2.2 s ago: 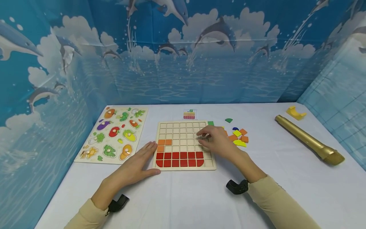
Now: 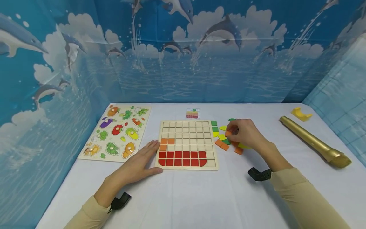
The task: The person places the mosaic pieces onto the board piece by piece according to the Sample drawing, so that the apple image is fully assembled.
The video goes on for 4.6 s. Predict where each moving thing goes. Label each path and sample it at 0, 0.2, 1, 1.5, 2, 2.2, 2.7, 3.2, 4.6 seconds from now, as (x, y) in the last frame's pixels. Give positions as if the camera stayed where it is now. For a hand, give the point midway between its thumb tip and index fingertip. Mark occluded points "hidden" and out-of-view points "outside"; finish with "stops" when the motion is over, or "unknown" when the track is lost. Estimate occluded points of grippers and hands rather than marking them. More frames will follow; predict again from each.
orange square tile: (228, 134) (222, 133) (179, 144) (171, 149) stops
orange square tile: (248, 140) (248, 140) (248, 140) (248, 140) (248, 140) (248, 140) (248, 139) (247, 139) (218, 138)
right hand: (233, 135) (226, 134) (183, 145) (175, 148) (181, 147) (190, 145) (228, 137) (253, 139) (224, 139)

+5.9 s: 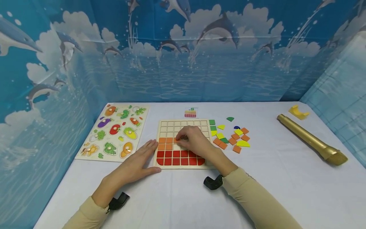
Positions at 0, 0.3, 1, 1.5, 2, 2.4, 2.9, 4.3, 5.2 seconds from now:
orange square tile: (245, 130) (245, 130) (245, 130) (244, 130) (245, 130) (245, 130) (245, 128) (179, 147) (177, 147)
right hand: (182, 141) (190, 139) (239, 129) (248, 130) (250, 130) (250, 130) (249, 127) (182, 147) (197, 142)

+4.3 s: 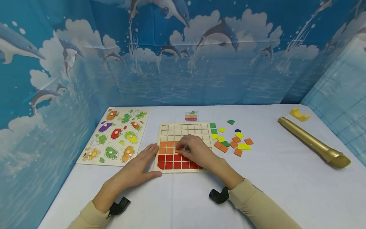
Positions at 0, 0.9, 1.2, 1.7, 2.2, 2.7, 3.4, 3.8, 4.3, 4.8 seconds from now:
orange square tile: (249, 142) (249, 142) (248, 141) (247, 141) (248, 141) (250, 140) (221, 136) (198, 139) (185, 142) (184, 143)
right hand: (182, 151) (197, 145) (224, 137) (252, 137) (253, 140) (254, 139) (223, 136) (200, 140) (187, 142) (189, 142)

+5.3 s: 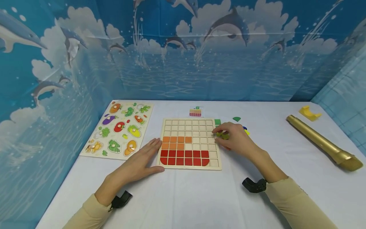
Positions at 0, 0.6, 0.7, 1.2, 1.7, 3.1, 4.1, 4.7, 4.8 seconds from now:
orange square tile: (242, 137) (242, 137) (242, 137) (242, 136) (239, 135) (189, 147) stops
right hand: (219, 136) (241, 138) (243, 139) (244, 138) (242, 136) (192, 147) (212, 143) (238, 140) (240, 141)

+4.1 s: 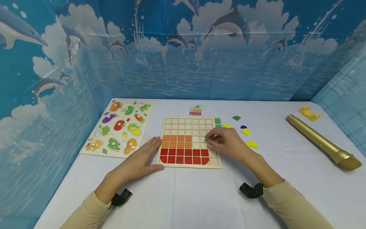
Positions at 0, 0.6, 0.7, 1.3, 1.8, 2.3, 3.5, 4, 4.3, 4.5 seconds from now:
orange square tile: (238, 141) (238, 141) (238, 141) (238, 140) (216, 136) (199, 138) (196, 139) stops
right hand: (212, 141) (238, 139) (240, 140) (241, 139) (219, 136) (203, 139) (226, 139) (232, 145) stops

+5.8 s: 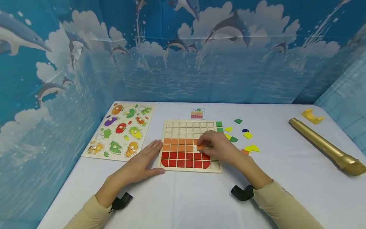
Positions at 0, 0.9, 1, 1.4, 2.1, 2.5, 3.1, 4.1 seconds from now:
orange square tile: hidden hidden hidden (223, 144) (224, 144) (218, 139) (206, 142) (205, 142)
right hand: (204, 148) (204, 148) (210, 143) (226, 142) (228, 146) (223, 141) (211, 144) (229, 145)

